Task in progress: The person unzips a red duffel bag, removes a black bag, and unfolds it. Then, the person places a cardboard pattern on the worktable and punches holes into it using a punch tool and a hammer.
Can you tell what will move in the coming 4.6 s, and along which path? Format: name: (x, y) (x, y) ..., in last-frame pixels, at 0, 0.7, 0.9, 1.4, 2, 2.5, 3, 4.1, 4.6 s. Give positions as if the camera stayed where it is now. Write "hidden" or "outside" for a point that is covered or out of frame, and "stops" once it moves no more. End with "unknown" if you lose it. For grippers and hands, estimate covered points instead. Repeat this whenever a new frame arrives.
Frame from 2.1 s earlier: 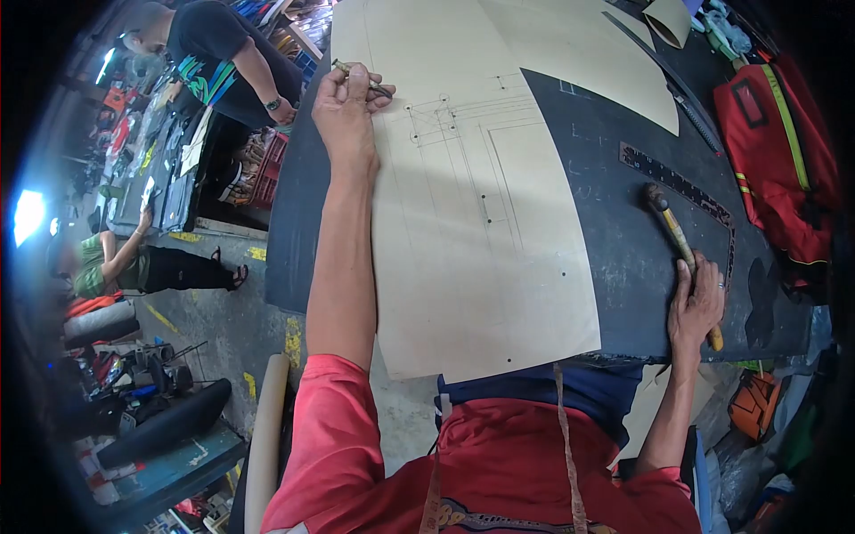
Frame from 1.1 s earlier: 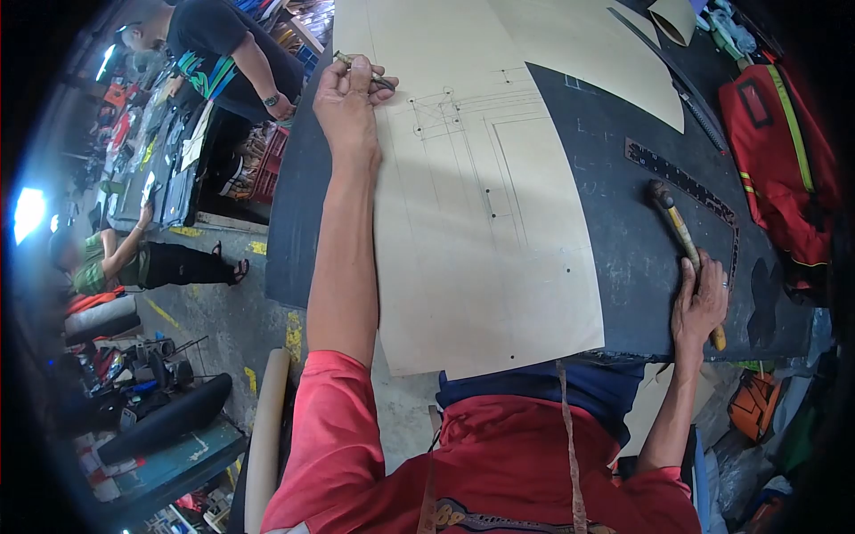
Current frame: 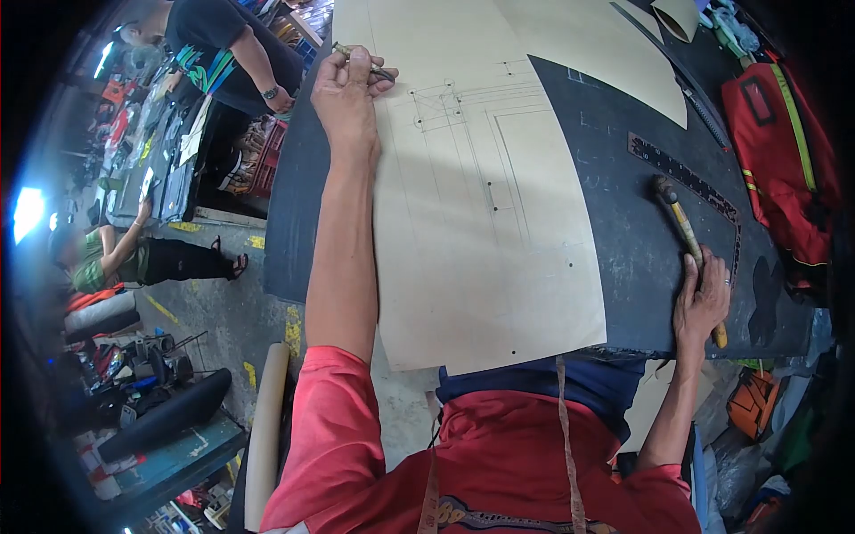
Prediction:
metal hole punch tool: (365, 63) (365, 63) (365, 63) (365, 63) (364, 64) (364, 64) (364, 64) (442, 74) (446, 72)

